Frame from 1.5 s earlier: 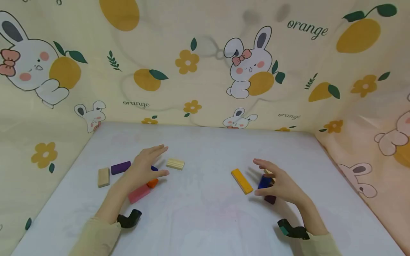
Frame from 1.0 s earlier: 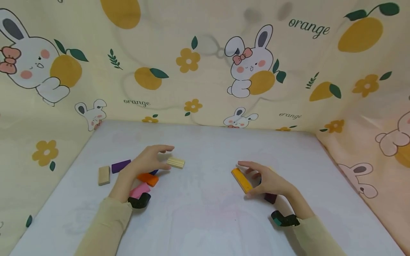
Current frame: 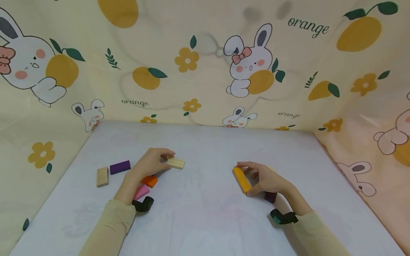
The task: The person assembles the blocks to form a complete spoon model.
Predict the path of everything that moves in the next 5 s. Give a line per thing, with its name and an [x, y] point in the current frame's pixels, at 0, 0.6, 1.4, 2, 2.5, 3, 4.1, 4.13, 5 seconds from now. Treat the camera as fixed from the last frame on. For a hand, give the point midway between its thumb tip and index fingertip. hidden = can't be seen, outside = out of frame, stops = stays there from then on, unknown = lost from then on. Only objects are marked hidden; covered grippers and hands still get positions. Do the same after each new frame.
long yellow block: [242, 180] [222, 183] [212, 188] stops
striped pale wooden block: [176, 164] [176, 163] [176, 163] [183, 156] [208, 163] [211, 168] stops
left hand: [177, 161] [177, 161] [177, 161] [185, 156] [209, 162] [211, 168] stops
right hand: [245, 178] [225, 181] [215, 186] stops

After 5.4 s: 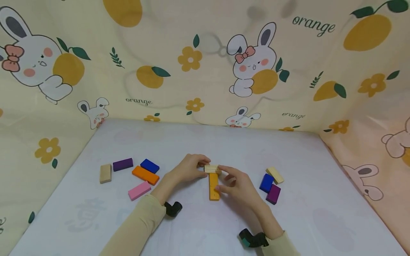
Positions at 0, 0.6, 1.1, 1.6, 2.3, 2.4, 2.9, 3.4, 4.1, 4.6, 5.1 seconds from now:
pink block: [139, 191] [139, 191] [139, 191] [139, 191] [142, 192] [142, 192] [144, 194] [168, 199] [210, 213] [215, 210] [215, 210]
left hand: [213, 168] [213, 168] [172, 169] [138, 181] [145, 191] [146, 191] [147, 194] [171, 197] [215, 212] [218, 208] [220, 208]

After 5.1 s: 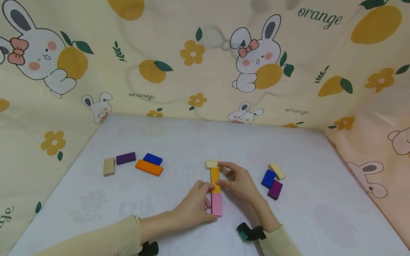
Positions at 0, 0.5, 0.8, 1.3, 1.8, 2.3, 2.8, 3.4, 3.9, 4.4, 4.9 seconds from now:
plain tan wooden block: [109, 166] [109, 166] [109, 166] [109, 166] [109, 166] [109, 166] [110, 167] [109, 167] [106, 165] [109, 157] [164, 177]
left hand: [221, 203] [221, 203] [216, 198] [130, 158] [108, 160] [110, 162] [113, 165] [113, 167] [107, 163] [110, 157] [166, 177]

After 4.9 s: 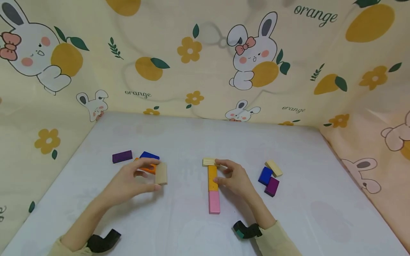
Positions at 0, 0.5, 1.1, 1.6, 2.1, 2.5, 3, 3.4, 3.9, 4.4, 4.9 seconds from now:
plain tan wooden block: [161, 174] [198, 217] [207, 227] [212, 226] [214, 226] stops
left hand: [163, 175] [202, 214] [211, 225] [216, 222] [220, 222] [221, 221] [222, 221] [221, 222] [221, 222] [221, 220] [221, 216]

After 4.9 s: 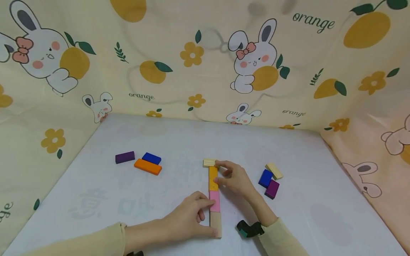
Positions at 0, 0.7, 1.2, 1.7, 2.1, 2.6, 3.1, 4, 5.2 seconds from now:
long orange block: [148, 166] [148, 166] [148, 166] [148, 166] [148, 166] [148, 166] [148, 166] [149, 169] [157, 165]
left hand: [221, 216] [215, 179] [218, 180] [218, 181] [218, 181] [164, 163] [142, 163] [143, 168] [154, 169]

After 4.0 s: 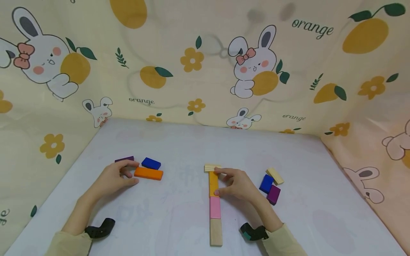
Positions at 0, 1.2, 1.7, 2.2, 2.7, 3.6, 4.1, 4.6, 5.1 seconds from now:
long orange block: [149, 174] [157, 169] [189, 155] [207, 157] [212, 160] stops
left hand: [143, 172] [154, 174] [185, 157] [205, 156] [208, 160] [209, 162] [209, 161] [186, 161] [123, 153]

